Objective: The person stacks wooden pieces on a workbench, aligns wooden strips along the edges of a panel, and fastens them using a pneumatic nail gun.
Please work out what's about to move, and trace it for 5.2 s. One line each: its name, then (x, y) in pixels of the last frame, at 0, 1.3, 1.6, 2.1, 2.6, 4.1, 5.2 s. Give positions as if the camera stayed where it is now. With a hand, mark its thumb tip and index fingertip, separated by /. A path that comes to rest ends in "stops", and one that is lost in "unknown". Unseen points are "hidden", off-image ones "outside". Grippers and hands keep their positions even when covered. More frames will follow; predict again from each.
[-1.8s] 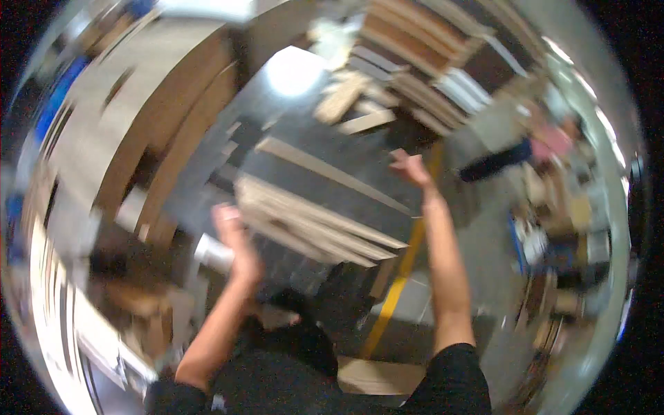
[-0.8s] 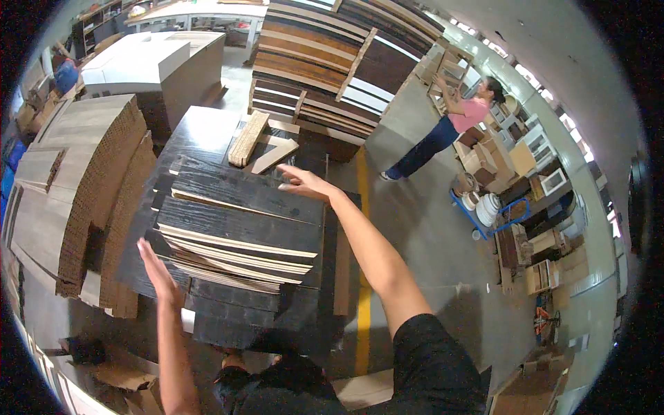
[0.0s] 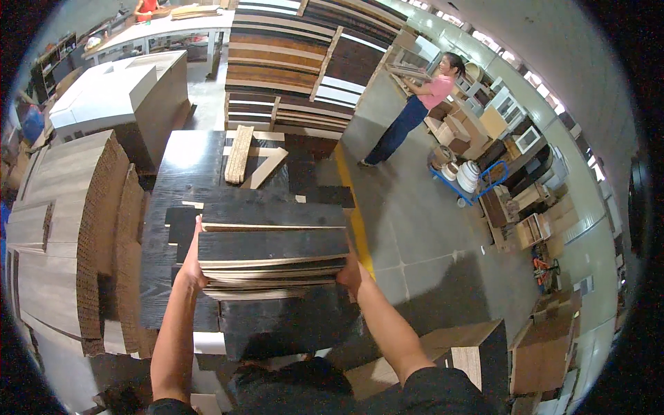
stack of black laminated wooden strips: (273, 254) (272, 260) (265, 263) (274, 253) (263, 269) outside hidden
left hand: (196, 219)/(228, 227) (203, 214)/(232, 219) (202, 218)/(215, 219) unknown
right hand: (346, 223)/(317, 229) (353, 234)/(334, 230) (351, 237)/(332, 232) (355, 245)/(337, 238) (357, 243)/(339, 236) unknown

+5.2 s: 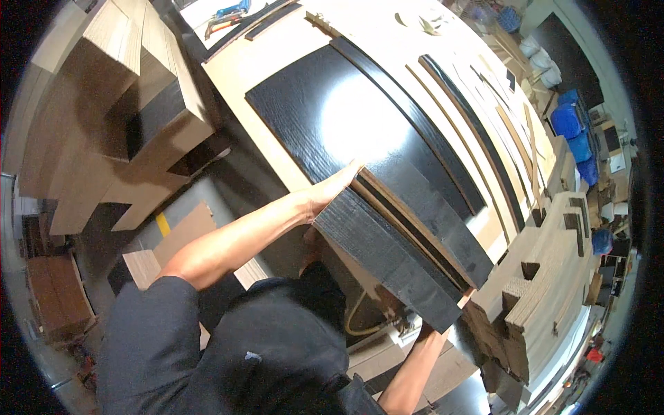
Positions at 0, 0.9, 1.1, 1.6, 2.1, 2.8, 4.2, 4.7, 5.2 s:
stack of black laminated wooden strips: (405, 239) (366, 25) (369, 16) (379, 16) (379, 18) (381, 24) (374, 18) stops
gray pneumatic nail gun: (433, 297) (433, 297) (433, 297) (433, 297) (433, 297) (433, 297) (433, 297) (433, 322) (443, 331)
short black wooden strip: (293, 73) (293, 73) (293, 73) (293, 73) (293, 73) (293, 73) (293, 73) (311, 75) (298, 81)
left hand: (362, 155)/(368, 171) outside/(350, 16) outside/(351, 2) outside/(361, 2) outside/(361, 5) (325, 2)/(338, 16) (297, 83)/(281, 64) (295, 95)/(280, 78) (317, 76)/(311, 60)

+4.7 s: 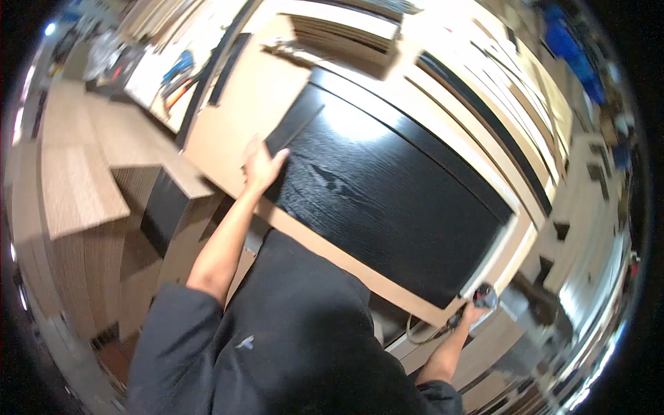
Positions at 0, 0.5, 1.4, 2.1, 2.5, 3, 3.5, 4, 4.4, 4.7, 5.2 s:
gray pneumatic nail gun: (477, 303) (481, 319) (309, 104) (301, 94) (299, 95) (300, 92) (300, 92) (299, 92) (306, 90) stops
short black wooden strip: (290, 127) (281, 140) (288, 123) stops
left hand: (284, 153)/(258, 138) (297, 121)/(281, 103) (303, 107)/(298, 96) stops
right hand: (471, 294)/(493, 299) (491, 311)/(491, 313) (328, 132)/(338, 133) (325, 115)/(335, 118) stops

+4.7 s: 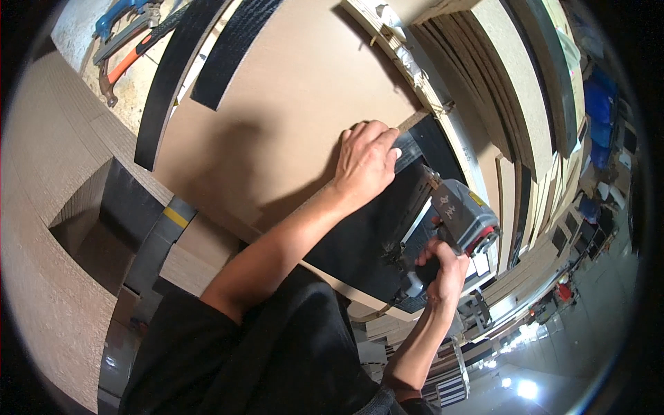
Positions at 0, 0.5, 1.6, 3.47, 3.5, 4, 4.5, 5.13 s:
gray pneumatic nail gun: (448, 226) (441, 214) (398, 273) (384, 251) (383, 253) (349, 266) (346, 267) (358, 274)
short black wooden strip: (370, 182) (368, 181) (353, 190) (349, 192) (348, 192) (345, 191) (346, 192) (349, 186)
left hand: (394, 152)/(395, 134) (392, 152)/(394, 132) (305, 220)/(299, 207) (297, 220)/(292, 212) stops
right hand: (435, 243)/(436, 223) (426, 235)/(428, 220) (384, 290)/(389, 279) (373, 271)/(380, 252) (372, 274)/(379, 255) (336, 286)/(346, 274) (336, 286)/(346, 275) (346, 295)/(351, 288)

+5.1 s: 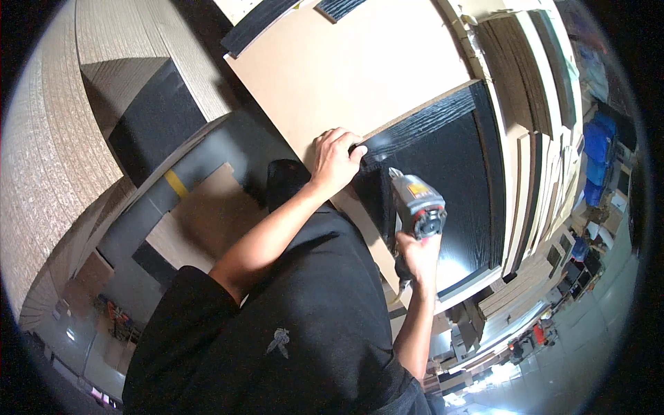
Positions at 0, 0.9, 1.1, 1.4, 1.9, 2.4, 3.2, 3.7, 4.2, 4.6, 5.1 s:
gray pneumatic nail gun: (415, 213) (463, 292) (463, 326) (465, 325) (477, 332) (470, 317) (435, 315) (430, 327) (393, 329) (380, 339) (398, 326)
short black wooden strip: hidden hidden hidden hidden hidden hidden hidden hidden (533, 68) (517, 174) (453, 267)
left hand: (362, 151)/(360, 140) (455, 301)/(455, 288) (458, 342)/(470, 313) (491, 314)/(485, 276) (486, 338)/(480, 339) (489, 324)/(479, 328) (444, 299)/(432, 292) (416, 348)/(417, 339) (523, 73)/(547, 70) (514, 180)/(509, 159) (454, 268)/(458, 260)
right hand: (399, 236)/(404, 230) (415, 348)/(426, 345) (424, 336)/(407, 319) (413, 362)/(414, 339) (429, 351)/(424, 343) (414, 350)/(431, 333) (398, 322)/(425, 325) (415, 321)/(423, 317) (379, 330)/(390, 337) (376, 336)/(379, 338) (393, 328)/(394, 328)

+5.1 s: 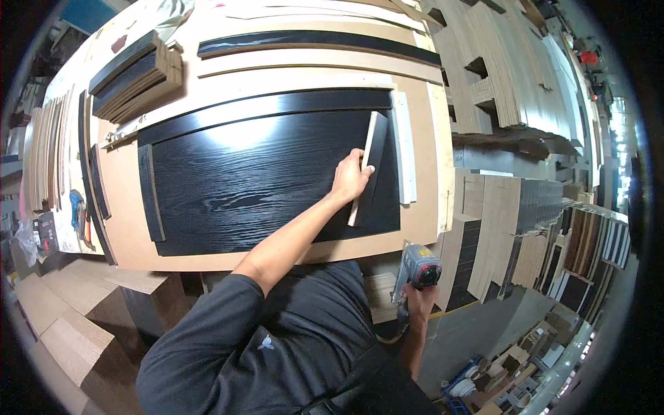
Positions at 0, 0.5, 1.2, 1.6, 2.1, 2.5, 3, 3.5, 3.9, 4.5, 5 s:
gray pneumatic nail gun: (415, 275) (436, 242) (462, 203) (443, 148) (456, 214) (441, 237) (440, 237) (443, 239) (452, 224) (428, 130) (420, 128)
short black wooden strip: (367, 168) (371, 170) (387, 162) (389, 164) (387, 164) (366, 184) (351, 164) (386, 166) (390, 170) (392, 165) (393, 165)
left hand: (370, 166)/(363, 157) (368, 190)/(369, 153) (388, 187)/(387, 147) (386, 197)/(391, 149) (383, 190)/(387, 142) (357, 200)/(358, 161) (356, 201)/(336, 167) (389, 200)/(389, 166) (391, 188)/(393, 161) (392, 186)/(397, 155) (396, 188)/(399, 156)
right hand: (409, 283)/(412, 281) (432, 250)/(436, 247) (457, 214)/(461, 203) (441, 155)/(446, 144) (452, 218)/(455, 214) (437, 236)/(439, 234) (436, 236)/(440, 229) (439, 237)/(440, 232) (445, 226)/(448, 224) (432, 140)/(432, 137) (421, 136)/(423, 133)

